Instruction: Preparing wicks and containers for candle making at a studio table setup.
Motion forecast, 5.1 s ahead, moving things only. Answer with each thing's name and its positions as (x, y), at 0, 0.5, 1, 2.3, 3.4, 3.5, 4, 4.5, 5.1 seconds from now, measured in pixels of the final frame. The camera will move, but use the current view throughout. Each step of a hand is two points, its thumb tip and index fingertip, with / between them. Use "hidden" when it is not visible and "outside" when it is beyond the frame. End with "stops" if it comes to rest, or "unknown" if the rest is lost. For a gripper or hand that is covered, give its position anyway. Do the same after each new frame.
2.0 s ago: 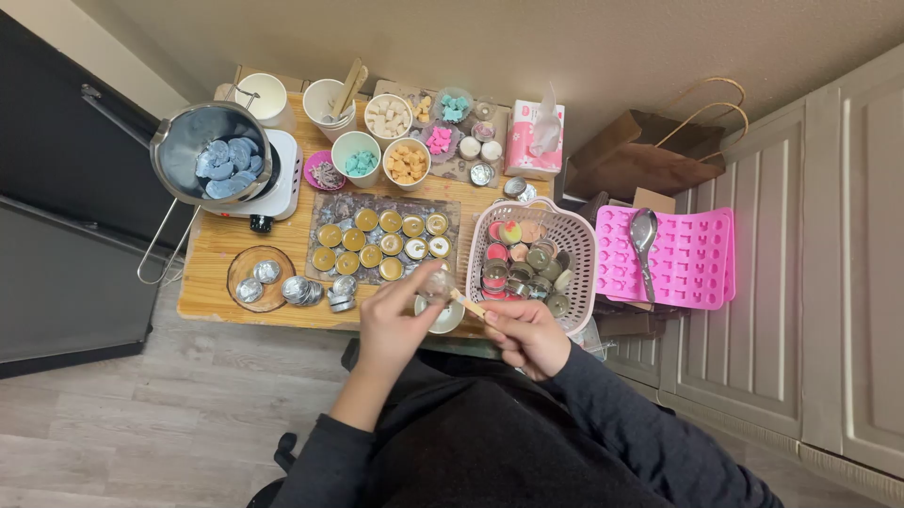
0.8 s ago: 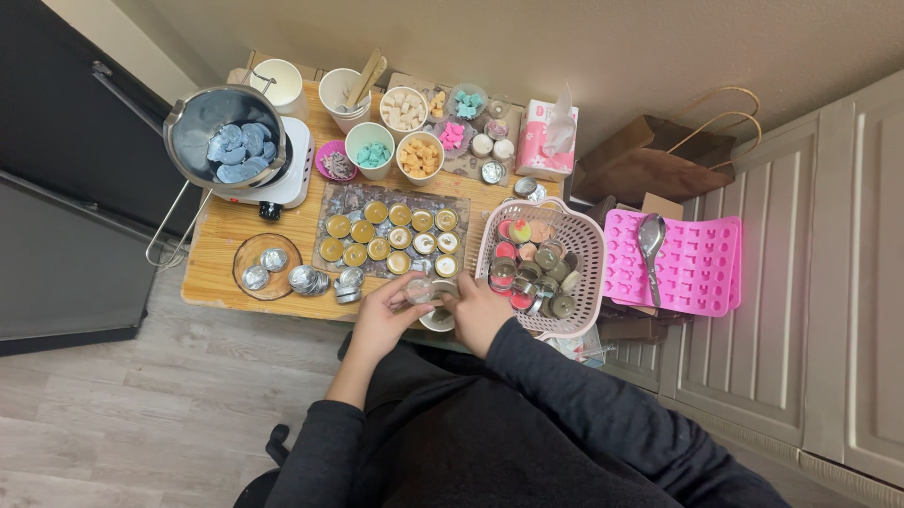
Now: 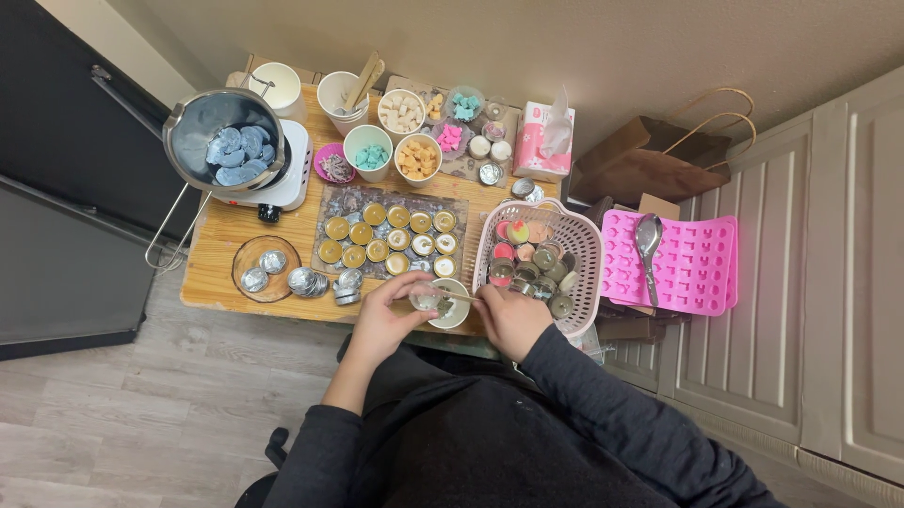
wooden craft stick: (458, 296) (468, 309) (470, 315) (536, 256) (534, 252) (528, 255) (474, 313) stops
tealight cup with gray-green wax: hidden hidden hidden hidden (485, 295) (467, 291) (449, 298) (455, 302) (457, 304)
left hand: (435, 316)/(431, 277) (431, 303)/(423, 272) (431, 307)/(423, 278) (503, 302)/(524, 284) (508, 318)/(510, 261) (493, 314)/(491, 273) (474, 310)/(470, 295) (465, 315)/(465, 297) (467, 316)/(464, 297)
right hand: (476, 304)/(484, 300) (487, 325)/(493, 317) (491, 338)/(492, 329) (545, 276)/(552, 267) (496, 285)/(527, 277) (503, 278)/(524, 279) (494, 326)/(493, 326) (483, 330)/(488, 336) (480, 328)/(479, 329)

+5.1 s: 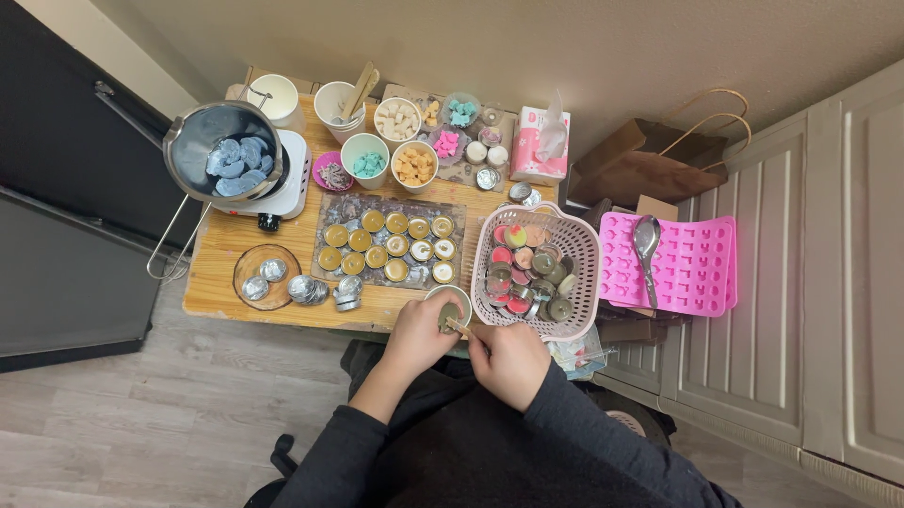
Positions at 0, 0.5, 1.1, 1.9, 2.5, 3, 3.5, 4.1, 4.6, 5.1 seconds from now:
left hand: (460, 327)/(456, 309) (464, 330)/(458, 314) (462, 323)/(458, 307) (457, 311)/(448, 296) (465, 317)/(450, 308) (468, 321)/(450, 311) (466, 320)/(450, 310) (462, 322)/(451, 312) (448, 327)/(441, 308) (436, 320)/(438, 303)
right hand: (472, 340)/(471, 341) (467, 340)/(471, 345) (464, 337)/(466, 342) (473, 333)/(475, 319) (467, 324)/(470, 310) (466, 327)/(471, 314) (466, 323)/(470, 311) (457, 331)/(465, 315) (464, 328)/(465, 331) (467, 316)/(467, 320)

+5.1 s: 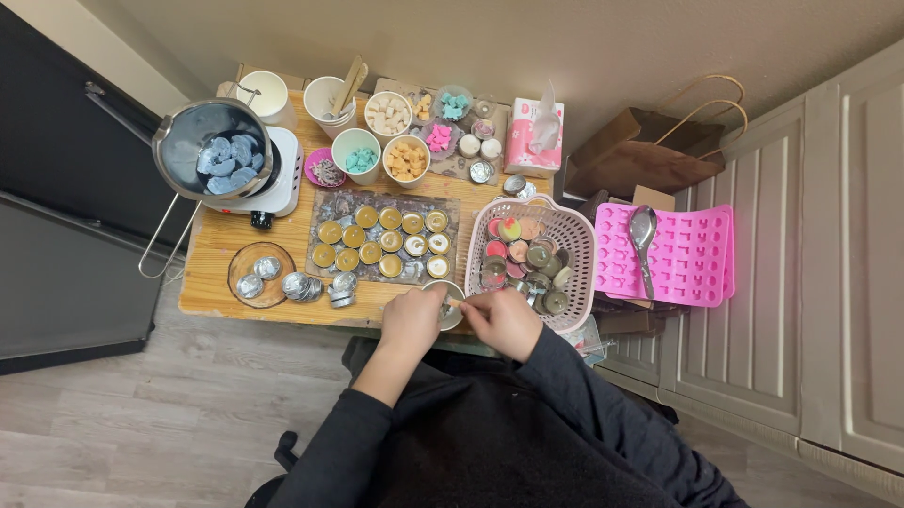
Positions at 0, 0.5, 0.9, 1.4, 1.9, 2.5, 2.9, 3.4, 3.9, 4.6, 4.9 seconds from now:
left hand: (434, 313)/(437, 296) (438, 323)/(434, 304) (427, 318)/(429, 308) (424, 313)/(430, 297) (436, 316)/(440, 293) (429, 312)/(430, 298) (423, 311)/(426, 302) (428, 314)/(430, 306) (426, 316)/(431, 308) (445, 312)/(444, 301) (455, 320)/(451, 305)

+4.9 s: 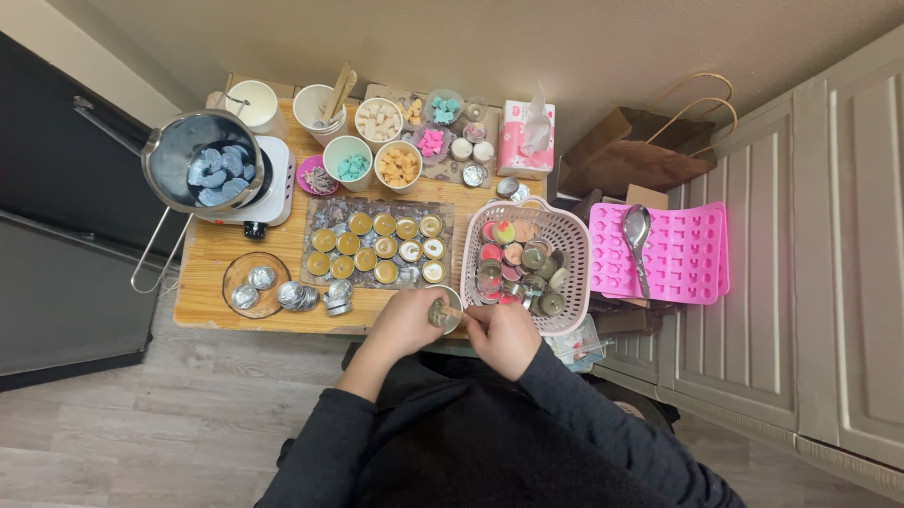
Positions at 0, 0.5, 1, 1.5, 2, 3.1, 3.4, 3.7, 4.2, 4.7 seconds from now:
wooden craft stick: (458, 313) (457, 311) (448, 304) (447, 305) (447, 304) (456, 294) (458, 302) (449, 302) stops
left hand: (450, 321)/(445, 306) (450, 322)/(448, 309) (440, 319)/(440, 304) (440, 316)/(438, 304) (436, 325)/(438, 310) (430, 301)/(433, 300) (428, 311)/(432, 294) (429, 314)/(431, 298) (430, 315)/(433, 304) (429, 305)/(429, 303)
right hand: (466, 321)/(467, 325) (463, 316)/(464, 320) (453, 310)/(452, 310) (452, 313)/(451, 308) (459, 312)/(454, 304) (462, 301)/(465, 305) (472, 307)/(471, 311) (460, 309)/(458, 309) (455, 305)/(458, 311) (452, 310)/(454, 314)

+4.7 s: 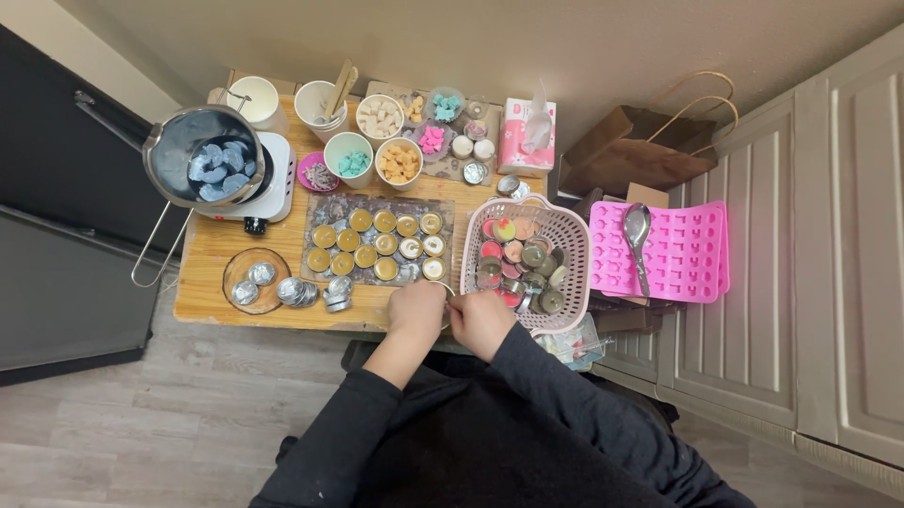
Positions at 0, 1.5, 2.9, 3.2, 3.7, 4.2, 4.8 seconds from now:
wooden craft stick: (451, 302) (438, 308) (418, 314) (419, 315) (421, 314) (430, 310) (432, 307)
tealight cup with gray-green wax: hidden (428, 306) (404, 312) stops
white paper cup with wax scraps: (436, 306) (429, 310) (414, 309) (415, 310) (419, 307) stops
left hand: (431, 305)/(431, 304) (430, 314)/(435, 300) (407, 328)/(400, 316) (398, 327)/(399, 317) (405, 325)/(405, 310) (396, 324)/(396, 308) (398, 320)/(396, 306)
right hand: (454, 311)/(456, 315) (446, 310)/(444, 308) (428, 315)/(424, 315) (431, 317)/(428, 316) (431, 317)/(427, 313) (442, 312)/(440, 308) (444, 310)/(444, 307)

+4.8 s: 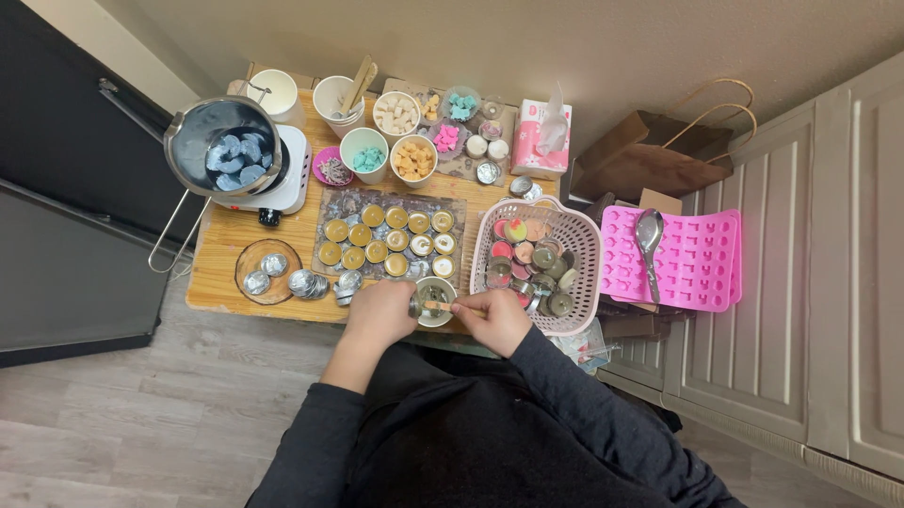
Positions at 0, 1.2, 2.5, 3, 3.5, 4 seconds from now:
tealight cup with gray-green wax: (415, 305) (424, 303) (432, 300) (438, 304) stops
left hand: (409, 318)/(407, 304) (408, 310)/(410, 299) (433, 319)/(443, 297) (437, 323)/(447, 298) (438, 330)/(449, 304) (431, 325)/(443, 308)
right hand: (455, 309)/(455, 306) (454, 311)/(450, 309) (476, 316)/(457, 300) (474, 315)/(455, 293) (475, 316)/(456, 293) (485, 325)/(460, 305)

